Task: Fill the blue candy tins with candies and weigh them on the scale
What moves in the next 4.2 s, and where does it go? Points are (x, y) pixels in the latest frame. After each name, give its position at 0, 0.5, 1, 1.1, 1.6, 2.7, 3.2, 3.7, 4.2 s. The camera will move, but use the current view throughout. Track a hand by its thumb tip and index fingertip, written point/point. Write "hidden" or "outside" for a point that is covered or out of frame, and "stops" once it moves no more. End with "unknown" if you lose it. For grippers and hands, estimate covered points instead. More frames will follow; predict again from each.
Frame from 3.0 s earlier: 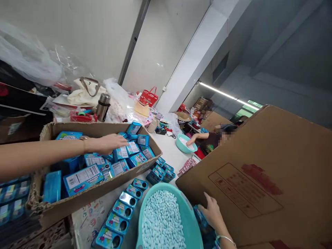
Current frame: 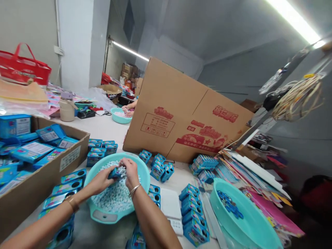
blue candy tin: (116, 173) (121, 178) (121, 170) (121, 168) (121, 170) (117, 177) (111, 185) (111, 173) (119, 175)
left hand: (115, 179)/(118, 167) (116, 182)/(120, 176) unknown

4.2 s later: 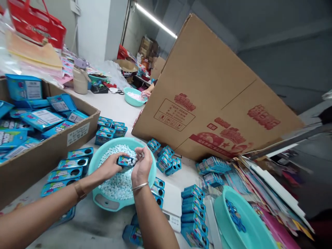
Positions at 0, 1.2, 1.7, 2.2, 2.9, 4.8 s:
blue candy tin: (126, 162) (110, 170) (106, 173) (108, 176) (177, 176) (198, 189)
left hand: (121, 169)/(130, 157) (119, 167)/(122, 158) (116, 169)/(119, 160) (115, 172)/(118, 162) unknown
right hand: (146, 147)/(141, 151) (140, 160)/(141, 152) (128, 174)/(129, 158) (136, 177)/(140, 161) (184, 187)/(186, 175) (171, 239)/(170, 238)

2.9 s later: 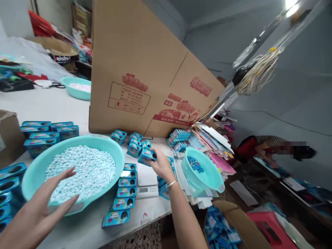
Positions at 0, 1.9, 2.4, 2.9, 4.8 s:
blue candy tin: (148, 156) (168, 160) stops
blue candy tin: hidden (94, 213) (94, 213) (80, 219) (84, 215)
right hand: (147, 161)/(148, 151) (149, 206)/(148, 206) (148, 200)/(148, 200) (154, 213)/(152, 213) outside/(120, 245)

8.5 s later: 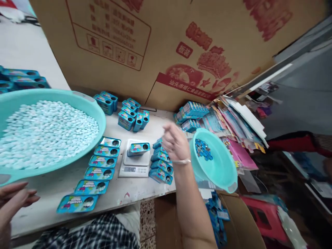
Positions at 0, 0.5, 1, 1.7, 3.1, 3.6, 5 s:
blue candy tin: (139, 149) (139, 149) (142, 148) (154, 146) (143, 147) stops
handful of pale blue candies: hidden hidden hidden (156, 152) (182, 164) (164, 152) (171, 153)
right hand: (169, 124)/(163, 127) (180, 149)/(182, 151) unknown

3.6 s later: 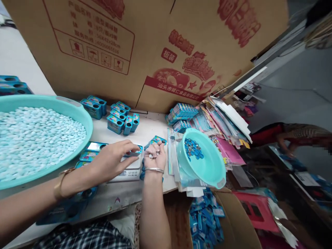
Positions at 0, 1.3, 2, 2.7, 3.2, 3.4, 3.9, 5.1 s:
blue candy tin: (159, 140) (159, 140) (159, 140) (159, 140) (159, 140) (159, 140) (160, 136) (134, 149)
blue candy tin: (134, 150) (134, 150) (134, 150) (133, 150) (154, 121) stops
handful of pale blue candies: (153, 154) (160, 155) (147, 154) (177, 168) hidden hidden hidden (164, 161)
left hand: (137, 157)/(139, 151) (135, 138)/(134, 137) (143, 155)/(144, 157) (133, 152)/(137, 143) (157, 121)/(158, 118) (165, 127)/(167, 119) (167, 141)/(165, 134) (89, 148)/(85, 120)
right hand: (162, 141)/(160, 144) (167, 146)/(167, 149) (153, 141)/(150, 145) (183, 159)/(184, 163) (185, 172)/(183, 172) (186, 173)/(183, 173) (187, 176)/(185, 177) (168, 152)/(168, 154)

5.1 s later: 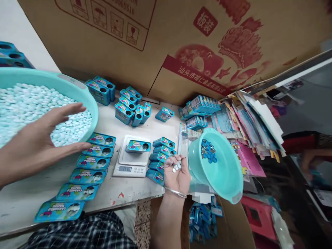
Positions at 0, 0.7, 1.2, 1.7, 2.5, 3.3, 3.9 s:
handful of pale blue candies: (177, 167) (167, 159) (159, 146) (163, 148) (170, 151) (175, 157) (174, 156)
left hand: (88, 146)/(84, 108) (139, 154)/(146, 134) (156, 146)/(162, 140) (164, 145)/(171, 142) (147, 143)/(142, 147) (152, 144)/(154, 144) (149, 137)/(151, 129)
right hand: (183, 157)/(183, 159) (175, 150)/(174, 151) (165, 137)/(164, 137) (170, 138)/(170, 137) (175, 144)/(177, 144) (179, 151)/(183, 151) (180, 148)/(182, 148)

